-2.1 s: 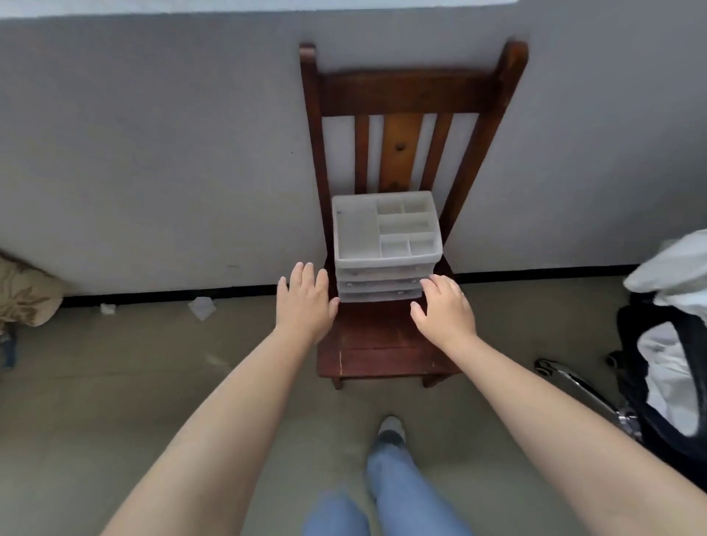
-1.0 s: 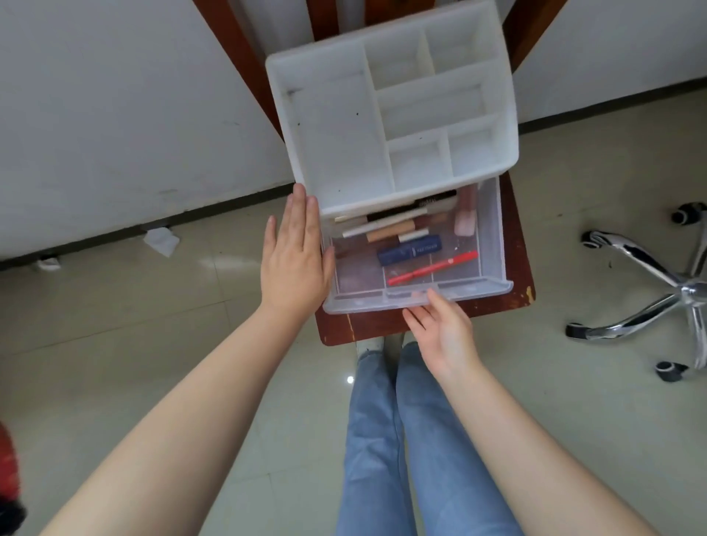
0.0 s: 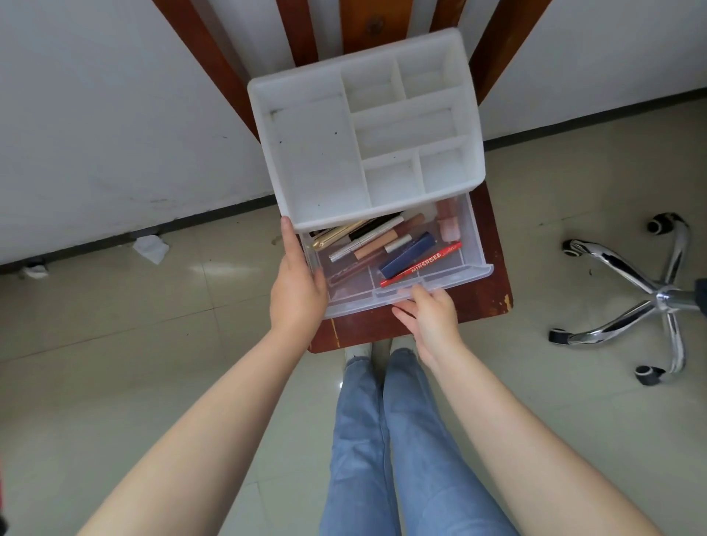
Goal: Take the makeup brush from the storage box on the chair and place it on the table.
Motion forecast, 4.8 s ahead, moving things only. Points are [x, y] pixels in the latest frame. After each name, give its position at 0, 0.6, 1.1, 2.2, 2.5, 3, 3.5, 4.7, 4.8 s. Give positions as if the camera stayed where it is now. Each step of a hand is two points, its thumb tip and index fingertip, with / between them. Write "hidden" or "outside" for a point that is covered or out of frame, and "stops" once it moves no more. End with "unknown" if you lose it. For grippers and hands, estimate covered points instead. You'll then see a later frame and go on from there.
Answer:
bunch of red, blue and silver cosmetic sticks: [400, 254] [400, 254] [374, 272] [603, 273] [620, 265] [621, 265] [618, 260] [630, 279] [633, 279]
bunch of black and gold cosmetic sticks: [342, 232] [342, 232] [342, 232] [419, 236] [440, 222] [427, 240] [435, 224] [457, 247] [457, 256]
left hand: [315, 262]/[274, 215] [313, 278]/[315, 284] [314, 277]/[312, 280] [395, 259]/[379, 247] [431, 230]/[410, 228] [419, 231]/[401, 233] [443, 226]/[411, 230] [413, 250]/[453, 197] [413, 261]/[426, 231]
right hand: [411, 288]/[407, 282] [398, 257]/[359, 240] [389, 259]/[370, 242] [487, 266]/[511, 251] [483, 261]/[510, 249] [481, 259]/[513, 251] [480, 258]/[508, 250] stops

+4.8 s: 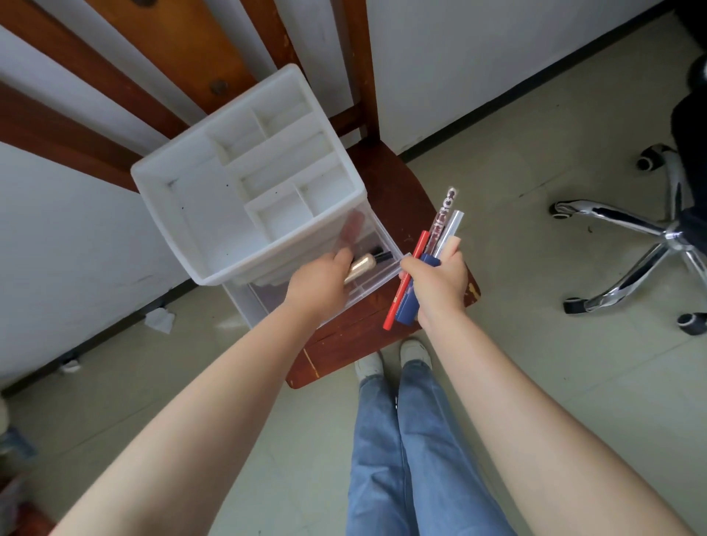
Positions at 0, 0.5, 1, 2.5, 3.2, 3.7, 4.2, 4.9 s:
left hand: [340, 279]/[348, 246] [359, 281]/[356, 246] [350, 281]/[335, 273] outside unknown
right hand: [400, 258]/[426, 247] [401, 262]/[427, 250] [402, 271]/[425, 256] outside unknown

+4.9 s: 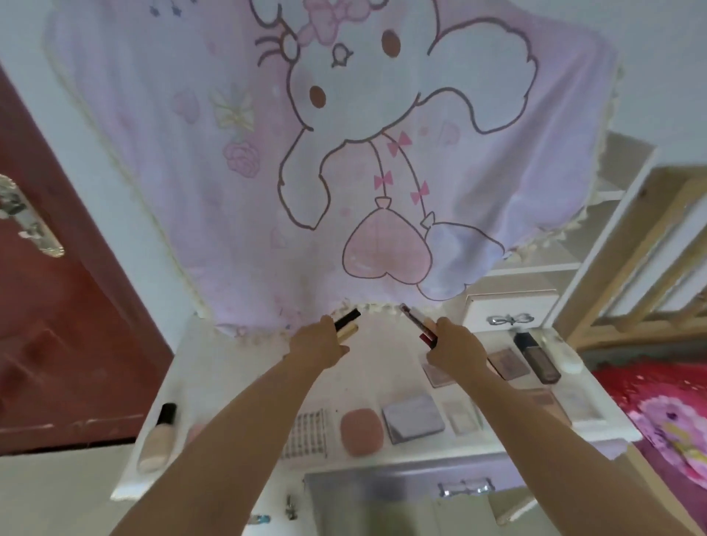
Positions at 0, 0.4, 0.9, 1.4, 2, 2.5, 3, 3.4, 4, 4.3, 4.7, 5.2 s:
bunch of red, blue and silver cosmetic sticks: [426, 332] [392, 316] [390, 319] [425, 366] hidden hidden hidden hidden hidden hidden hidden hidden
bunch of black and gold cosmetic sticks: [340, 327] [350, 316] [363, 319] [386, 362] hidden hidden hidden hidden hidden hidden hidden hidden
left hand: [345, 343]/[325, 326] [349, 343]/[335, 345] [368, 334]/[345, 342] outside unknown
right hand: [435, 346]/[441, 336] [391, 331]/[399, 330] [380, 338]/[395, 324] outside/[134, 501] unknown

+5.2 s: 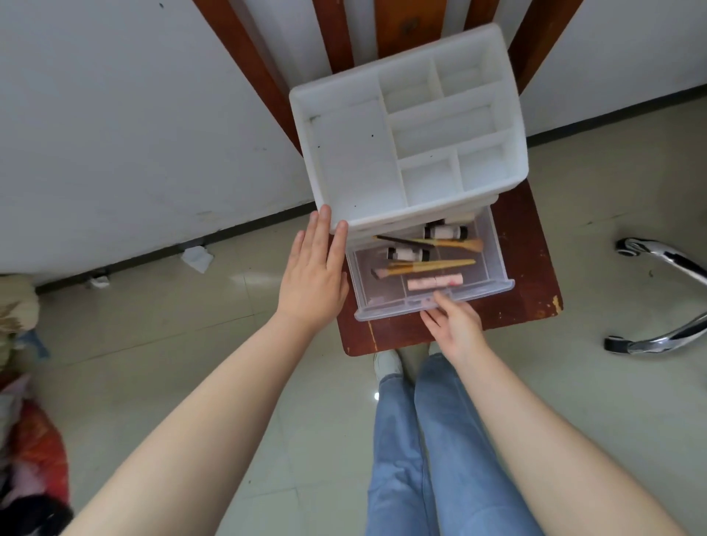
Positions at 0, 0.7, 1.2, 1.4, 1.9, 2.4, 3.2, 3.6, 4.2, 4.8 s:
clear plastic drawer: [426, 265] [424, 268] [424, 268] [424, 268] [424, 268] [424, 268] [424, 268] [424, 268] [410, 239] [460, 278]
bunch of black and yellow makeup brushes with small bottle: [436, 239] [436, 239] [408, 244] [416, 245] [535, 292] [532, 284] [509, 292] [473, 311] [405, 271] hidden
bunch of yellow makeup brushes with pink tube: [425, 271] [425, 271] [425, 271] [425, 271] [425, 271] [423, 276] [423, 274] [382, 299] [344, 299] outside
left hand: [334, 270]/[335, 218] [367, 312]/[364, 266] [343, 362]/[350, 327] [365, 332]/[356, 299] [427, 295]/[408, 252] [409, 282]/[415, 249] [408, 270]/[411, 255] [365, 297]/[365, 282] [332, 304]/[322, 295] [702, 299]/[691, 266]
right hand: [429, 297]/[435, 294] [441, 274]/[419, 226] [440, 252]/[423, 231] [448, 250]/[436, 235] [527, 314]/[522, 303] [496, 347]/[494, 326] [508, 316]/[507, 307] [475, 315]/[478, 310] [431, 251]/[417, 221] outside

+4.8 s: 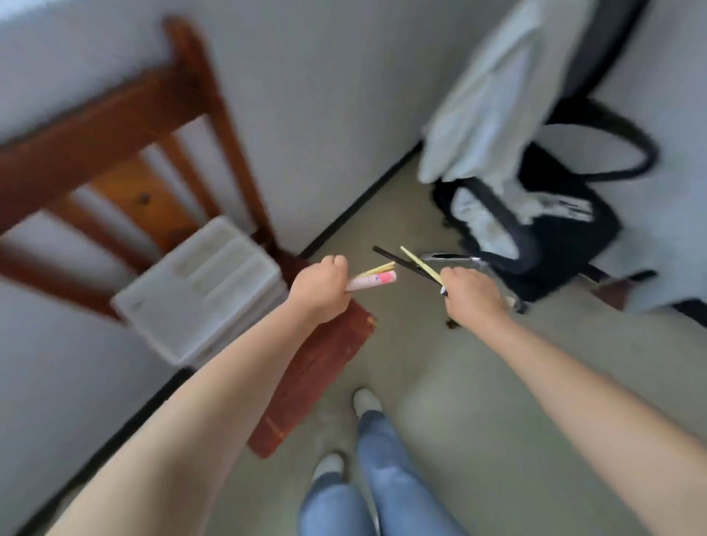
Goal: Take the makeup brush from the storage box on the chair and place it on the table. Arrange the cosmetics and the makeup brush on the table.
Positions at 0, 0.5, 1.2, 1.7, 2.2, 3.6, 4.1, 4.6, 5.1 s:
bunch of black and yellow makeup brushes with small bottle: [437, 281] outside hidden hidden hidden hidden hidden hidden hidden
bunch of yellow makeup brushes with pink tube: [353, 282] outside hidden hidden hidden hidden hidden hidden hidden
left hand: [343, 283]/[335, 273] outside unknown
right hand: [447, 290]/[444, 283] outside unknown

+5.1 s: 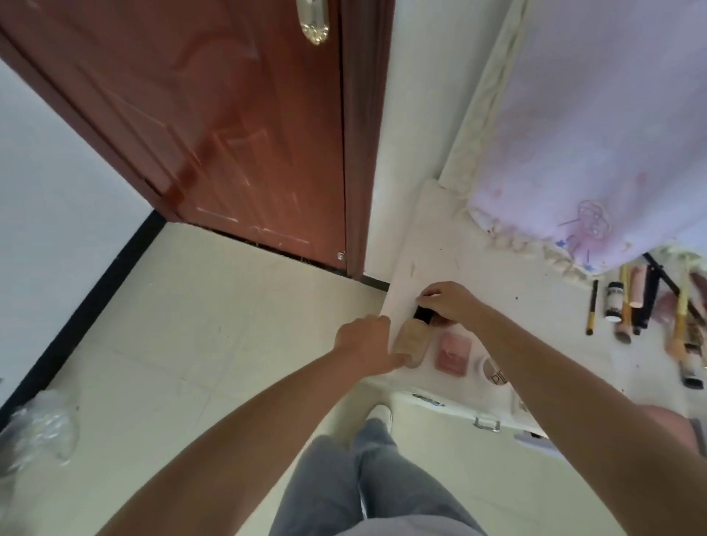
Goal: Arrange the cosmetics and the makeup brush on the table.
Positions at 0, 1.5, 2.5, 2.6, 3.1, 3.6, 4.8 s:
beige foundation bottle with black cap: [414, 336] [590, 19] [568, 36] [560, 52] [535, 120] [457, 306] [426, 332]
left hand: [410, 354]/[382, 329] [564, 47]/[555, 27] [538, 60]/[505, 51] [539, 70]/[507, 56] [514, 134]/[486, 125] [439, 322]/[434, 309] [415, 344]/[427, 324]
right hand: [416, 300]/[416, 304] outside/[667, 10] outside/[616, 9] [618, 27]/[604, 56] [572, 132]/[583, 103] [475, 315]/[465, 298] [448, 369]/[450, 329]

